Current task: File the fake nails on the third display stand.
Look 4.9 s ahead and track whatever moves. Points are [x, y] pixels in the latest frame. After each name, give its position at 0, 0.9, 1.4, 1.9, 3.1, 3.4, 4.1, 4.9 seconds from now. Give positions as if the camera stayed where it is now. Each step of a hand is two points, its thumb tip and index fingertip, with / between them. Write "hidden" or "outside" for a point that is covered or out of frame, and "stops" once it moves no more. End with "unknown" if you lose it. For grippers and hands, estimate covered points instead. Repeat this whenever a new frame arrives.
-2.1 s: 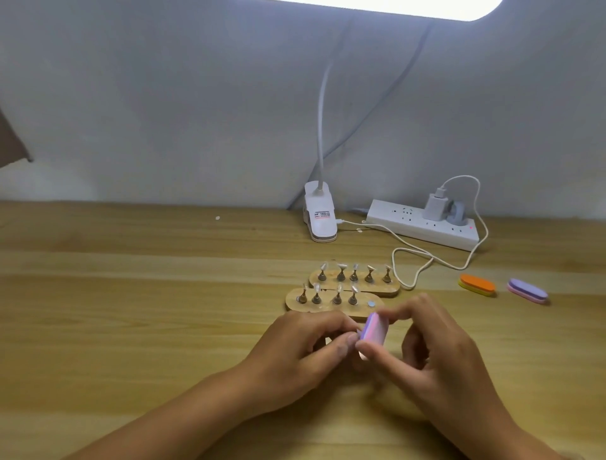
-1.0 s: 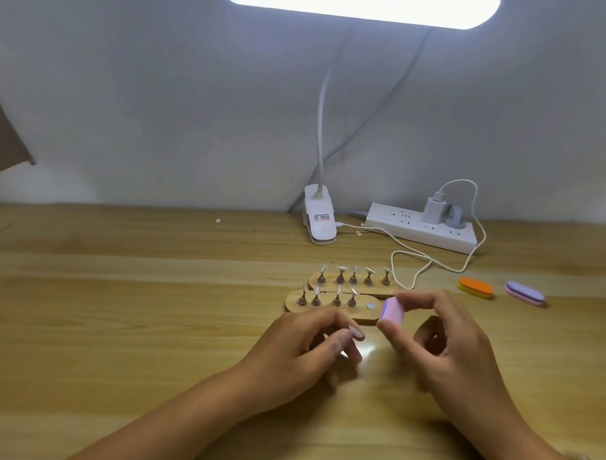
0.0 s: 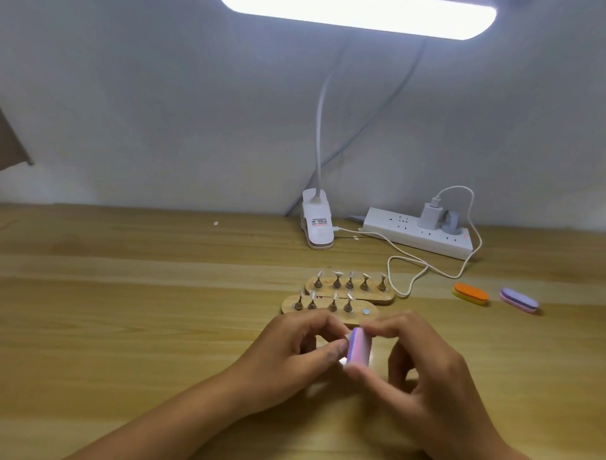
pink and purple nail buffer: [359, 348] [359, 353] [363, 346] [372, 330] [356, 351] [356, 350] [373, 331] [362, 345]
right hand: [347, 367]/[360, 334] [341, 368]/[355, 339] [347, 363]/[362, 336] [349, 346]/[371, 331] [342, 369]/[354, 335] [341, 369]/[356, 335] [352, 349]/[376, 328] [346, 367]/[368, 337]

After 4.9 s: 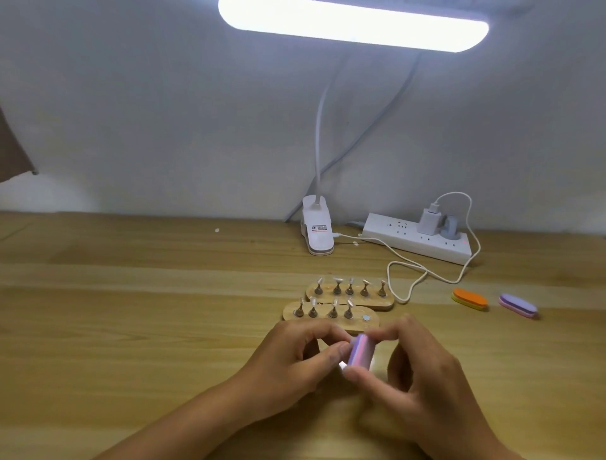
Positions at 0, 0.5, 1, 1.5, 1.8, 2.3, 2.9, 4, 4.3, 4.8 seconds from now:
pink and purple nail buffer: [362, 352] [356, 365] [361, 353] [371, 338] [370, 338] [369, 341] [362, 347] [374, 337] [404, 348] [421, 357]
fake nail on metal holder: hidden hidden hidden [355, 345] [355, 343] [354, 341] hidden [353, 349] [355, 347] [375, 335]
left hand: [344, 343]/[353, 350] [347, 346]/[356, 354] [349, 358]/[354, 358] [347, 346]/[355, 349] [349, 344]/[355, 349] [347, 341]/[355, 349] [346, 344]/[358, 356] [344, 348]/[356, 355] [350, 347]/[352, 348] [339, 333]/[325, 312]
right hand: [346, 374]/[367, 344] [337, 385]/[360, 351] [346, 365]/[357, 341] [359, 360]/[370, 333] [349, 357]/[371, 334] [351, 364]/[373, 340] [350, 366]/[360, 337] [359, 352]/[369, 318] [403, 358]/[385, 340] [371, 345]/[376, 340]

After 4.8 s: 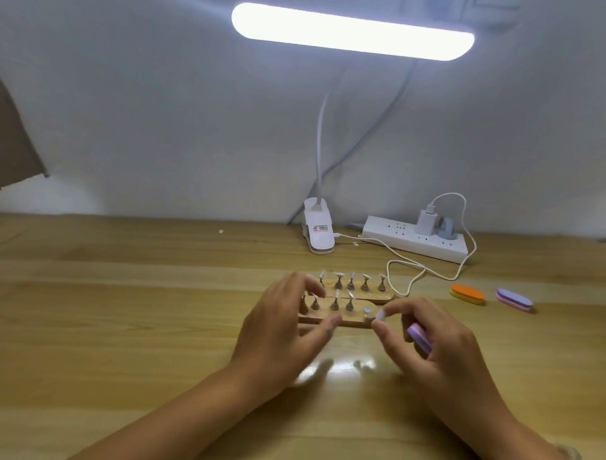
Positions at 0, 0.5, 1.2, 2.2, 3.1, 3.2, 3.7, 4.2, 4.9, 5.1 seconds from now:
pink and purple nail buffer: [420, 338] [432, 331] [422, 336] [412, 345] [378, 336] [368, 330] [362, 329] [360, 338] [359, 339] [364, 334]
oval wooden nail display stand: [335, 311] [339, 319] [348, 324] [337, 315] stops
fake nail on metal holder: [376, 317] [392, 310] [388, 317] [371, 303] stops
fake nail on metal holder: [350, 304] [357, 308] [369, 318] [367, 331] [359, 337] [353, 333] hidden hidden hidden hidden
left hand: [341, 319]/[327, 300] [328, 334]/[312, 307] [335, 346]/[325, 312] [326, 326]/[312, 292] [355, 343]/[357, 344] [350, 337]/[354, 338] [348, 343]/[357, 346] stops
right hand: [373, 327]/[377, 324] [392, 322]/[392, 316] [383, 334]/[380, 300] [368, 339]/[370, 329] [362, 343]/[367, 330] [361, 344]/[356, 327] [361, 342]/[361, 316] [353, 352]/[366, 333] [349, 354]/[365, 337] [354, 344]/[369, 334]

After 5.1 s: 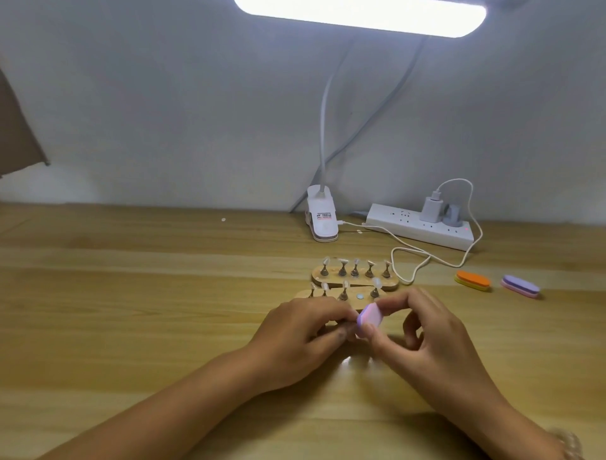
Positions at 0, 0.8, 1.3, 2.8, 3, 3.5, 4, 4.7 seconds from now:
pink and purple nail buffer: [369, 319] [370, 312] [368, 318] [365, 313] [366, 312] [364, 313] [361, 323] [363, 329]
right hand: [359, 329]/[374, 319] [363, 331]/[373, 310] [360, 331]/[370, 312] [362, 331]/[364, 304] [363, 331]/[364, 303] [360, 331]/[365, 305] [356, 337]/[365, 313] [354, 341]/[372, 318]

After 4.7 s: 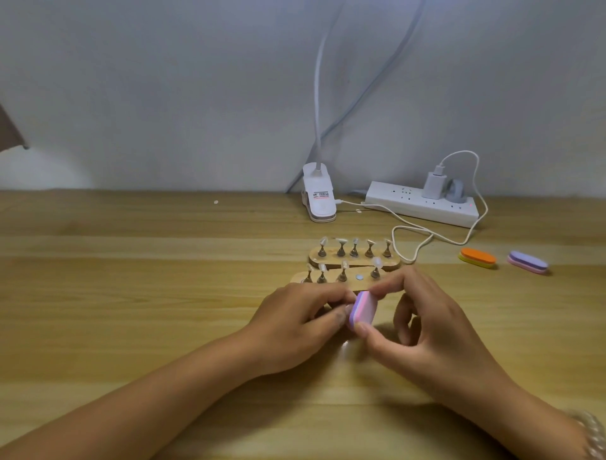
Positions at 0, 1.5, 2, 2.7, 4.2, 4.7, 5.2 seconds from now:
pink and purple nail buffer: [363, 310] [367, 300] [367, 295] [359, 311] [374, 294] [363, 306] [360, 311]
left hand: [352, 307]/[361, 321] [348, 308]/[363, 315] [349, 309]/[361, 313] stops
right hand: [353, 323]/[373, 298] [357, 316]/[371, 293] [360, 314]/[371, 289] [352, 332]/[361, 297] [363, 317]/[381, 288] [353, 325]/[367, 295] [351, 332]/[365, 300]

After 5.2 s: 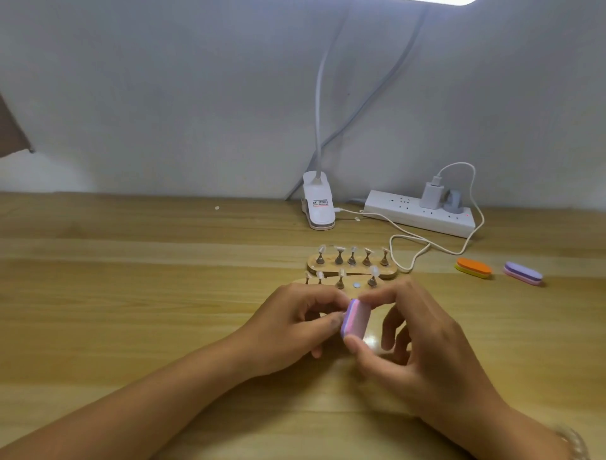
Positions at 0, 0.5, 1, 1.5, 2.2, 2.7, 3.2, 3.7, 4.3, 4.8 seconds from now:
pink and purple nail buffer: [356, 320] [365, 308] [371, 306] [376, 306] [362, 322] [361, 314] [363, 310] [372, 305] [360, 317] [362, 306]
left hand: [343, 312]/[357, 317] [345, 316]/[357, 322] [353, 321]/[355, 324] [351, 322]/[356, 321] [351, 318]/[362, 319] [348, 308]/[360, 315] [347, 313]/[358, 317] [354, 320]/[359, 323] [346, 317]/[354, 315] [344, 305]/[356, 309]
right hand: [346, 340]/[361, 308] [351, 327]/[369, 300] [360, 319]/[379, 304] [361, 319]/[379, 306] [349, 335]/[369, 316] [351, 330]/[365, 306] [351, 326]/[366, 305] [358, 319]/[374, 303] [345, 330]/[366, 311] [352, 325]/[367, 300]

